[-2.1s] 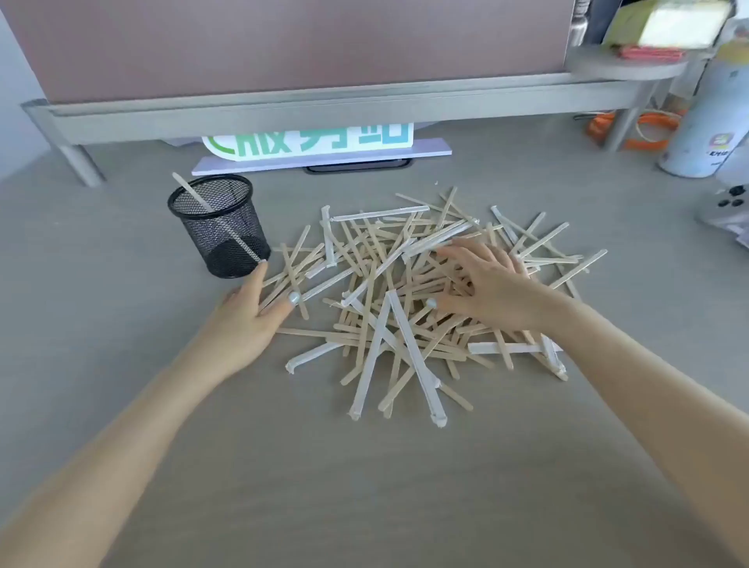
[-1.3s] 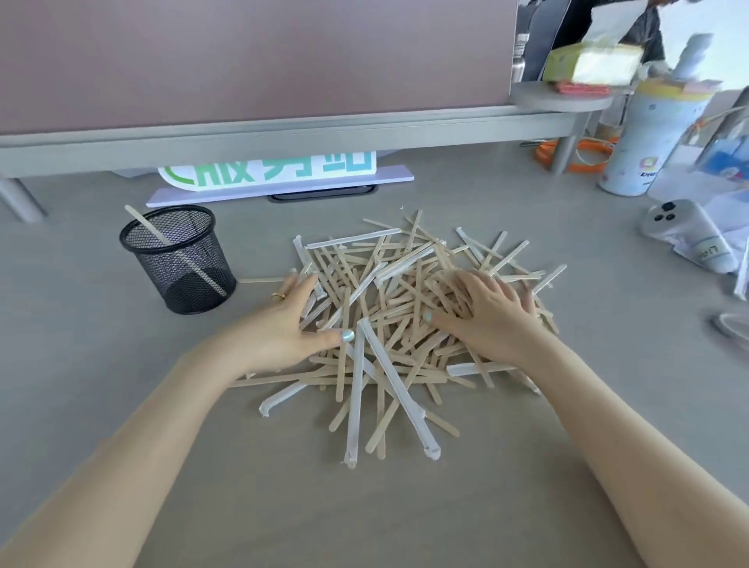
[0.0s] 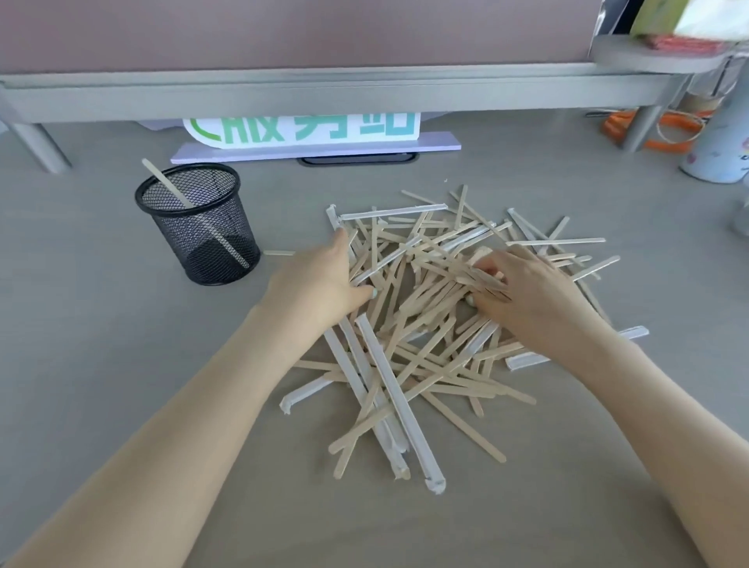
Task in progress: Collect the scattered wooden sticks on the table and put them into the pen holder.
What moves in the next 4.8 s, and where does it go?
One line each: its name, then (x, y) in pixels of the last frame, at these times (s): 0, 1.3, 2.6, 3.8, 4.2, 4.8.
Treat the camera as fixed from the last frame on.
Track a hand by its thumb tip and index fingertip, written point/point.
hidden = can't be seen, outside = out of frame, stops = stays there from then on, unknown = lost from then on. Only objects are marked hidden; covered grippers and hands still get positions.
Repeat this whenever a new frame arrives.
bunch of wooden sticks: (349, 263) (338, 181) (308, 172) (310, 210) (72, 60) (206, 190)
bunch of wooden sticks: (482, 281) (499, 167) (401, 230) (491, 214) (433, 91) (229, 175)
left hand: (370, 282)/(344, 237) (348, 178)/(361, 213) (352, 156)/(337, 168) (337, 180)/(324, 222) outside/(136, 61) (190, 119)/(206, 130)
right hand: (471, 291)/(474, 265) (473, 172)/(484, 205) (370, 228)/(386, 261) (465, 201)/(470, 225) (415, 60)/(414, 92) (207, 147)/(230, 150)

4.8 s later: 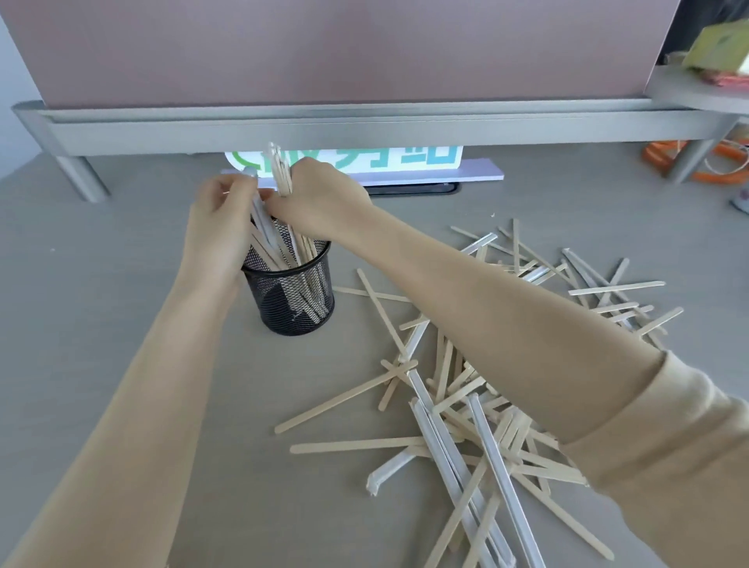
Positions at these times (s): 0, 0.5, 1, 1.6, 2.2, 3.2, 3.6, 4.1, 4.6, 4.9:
bunch of wooden sticks: (272, 244) (285, 254) (285, 254) (285, 254) (285, 254) (285, 254) (285, 254) hidden hidden hidden
bunch of wooden sticks: (296, 228) (294, 249) (294, 249) (294, 249) (294, 249) (294, 249) (294, 249) hidden hidden hidden
bunch of wooden and paper-wrapped sticks: hidden hidden hidden (422, 431) (382, 394) (371, 395) (377, 391) (319, 304) (263, 290) (302, 335)
bunch of wooden sticks: hidden hidden hidden (516, 432) (517, 391) (515, 387) (509, 374) (533, 291) (508, 269) (483, 294)
left hand: (259, 173)/(273, 181) (252, 179)/(243, 157) (491, 455)/(436, 306) (476, 507)/(439, 360) (380, 415)/(397, 403) (333, 415)/(363, 400) (336, 400)/(370, 368) (347, 324)/(311, 382) (320, 297)/(314, 355) (340, 310)/(335, 361)
right hand: (271, 197)/(297, 203) (325, 227)/(329, 199) (444, 449)/(431, 377) (508, 478)/(492, 343) (510, 406)/(483, 355) (510, 394)/(502, 380) (532, 390)/(506, 362) (523, 302)/(543, 326) (479, 246)/(482, 291) (451, 287)/(459, 309)

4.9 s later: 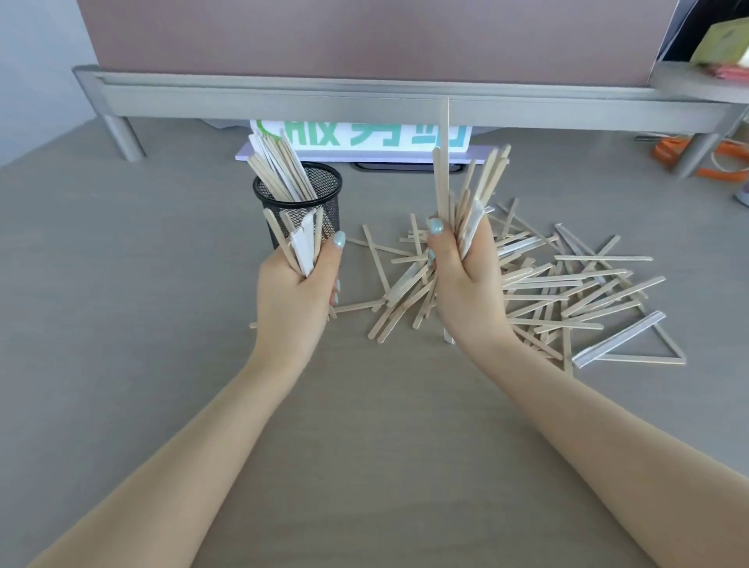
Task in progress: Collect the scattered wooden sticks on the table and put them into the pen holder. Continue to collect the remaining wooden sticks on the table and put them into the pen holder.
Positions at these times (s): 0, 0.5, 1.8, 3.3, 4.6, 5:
bunch of wooden and paper-wrapped sticks: (302, 258) (294, 258) (275, 190) (309, 200) stops
bunch of wooden sticks: (461, 223) (458, 245) (318, 143) (316, 198) stops
bunch of wooden sticks: hidden hidden hidden hidden (560, 308) (526, 298)
left hand: (335, 231)/(328, 277) (321, 212)/(313, 248) (272, 132)/(271, 140) (397, 314)/(388, 279) (453, 306)/(456, 254) (455, 315)/(421, 243)
right hand: (435, 219)/(440, 238) (427, 223)/(438, 236) (317, 88)/(319, 111) (502, 289)/(504, 259) (548, 364)/(550, 257) (521, 323)/(513, 274)

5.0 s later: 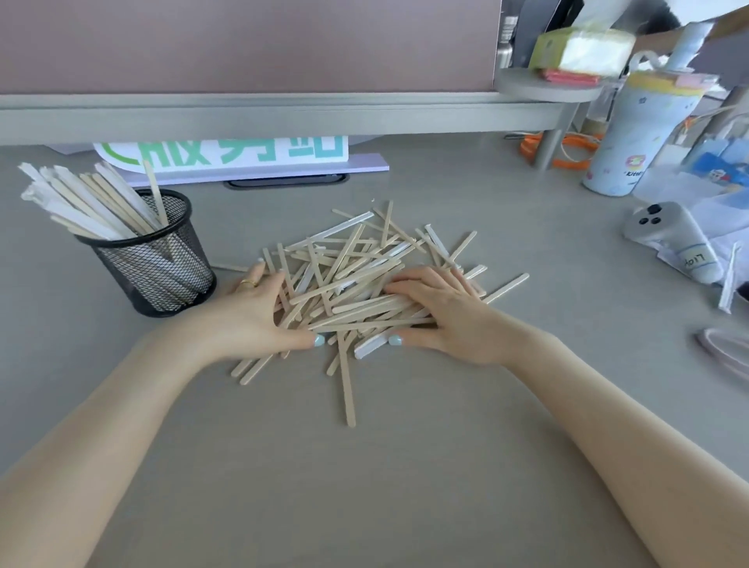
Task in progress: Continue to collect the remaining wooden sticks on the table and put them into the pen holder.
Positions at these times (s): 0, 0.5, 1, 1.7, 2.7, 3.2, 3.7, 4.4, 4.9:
bunch of wooden sticks: (298, 307) (299, 301) (295, 293) (287, 285) (252, 219) (178, 204) (232, 260) (232, 236) (36, 165)
bunch of wooden sticks: (392, 307) (381, 314) (375, 322) (386, 317) (426, 201) (425, 261) (434, 278) (458, 259) (427, 234)
single wooden stick: hidden hidden hidden hidden hidden (106, 337) (157, 555) stops
left hand: (323, 336)/(287, 262) (324, 293)/(296, 255) (300, 304)/(282, 267) (298, 298)/(292, 285) (269, 243)/(238, 273) (210, 200)/(221, 237) (245, 201)/(240, 246) (259, 187)/(242, 247) outside/(68, 161)
right hand: (387, 333)/(380, 284) (379, 320)/(371, 299) (392, 317)/(360, 299) (416, 309)/(378, 299) (392, 194)/(400, 233) (402, 224)/(405, 267) (401, 236)/(406, 265) (426, 193)/(433, 245) (444, 161)/(434, 218)

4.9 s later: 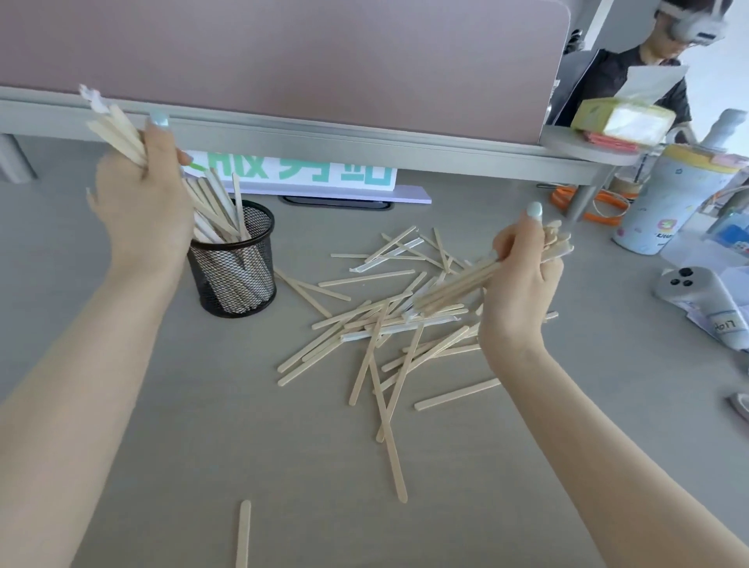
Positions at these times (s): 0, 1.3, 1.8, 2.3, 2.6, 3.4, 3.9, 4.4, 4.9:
bunch of wooden sticks: (164, 170) (226, 227) (236, 241) (236, 241) hidden hidden hidden hidden hidden
bunch of wooden sticks: (491, 272) (246, 238) (247, 241) (247, 241) hidden hidden hidden hidden hidden
single wooden stick: (243, 536) (243, 536) (243, 536) outside (404, 526) (401, 368) hidden hidden hidden
left hand: (154, 115)/(196, 170) (208, 151)/(238, 147) unknown
right hand: (523, 210)/(512, 259) (240, 221)/(238, 235) unknown

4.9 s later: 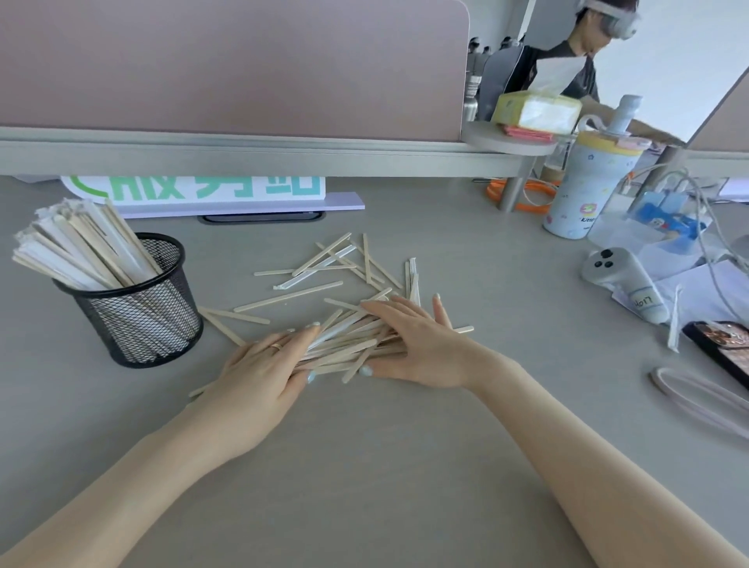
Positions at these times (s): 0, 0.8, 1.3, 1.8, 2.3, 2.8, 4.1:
bunch of wooden sticks: (298, 357) (284, 361) (279, 367) (274, 365) (227, 365) (192, 362) (189, 323)
bunch of wooden sticks: (369, 340) (364, 343) (369, 344) (371, 348) (367, 349) (357, 349) (402, 246)
left hand: (306, 368)/(319, 313) (283, 354)/(296, 360) (299, 357)/(303, 347) (295, 353)/(295, 348) (291, 353)/(269, 346) (230, 354)/(214, 353) (213, 294)/(224, 343)
right hand: (362, 364)/(360, 299) (363, 355)/(358, 330) (365, 350)/(360, 331) (373, 350)/(372, 341) (384, 349)/(375, 341) (396, 347)/(378, 343) (364, 278)/(360, 301)

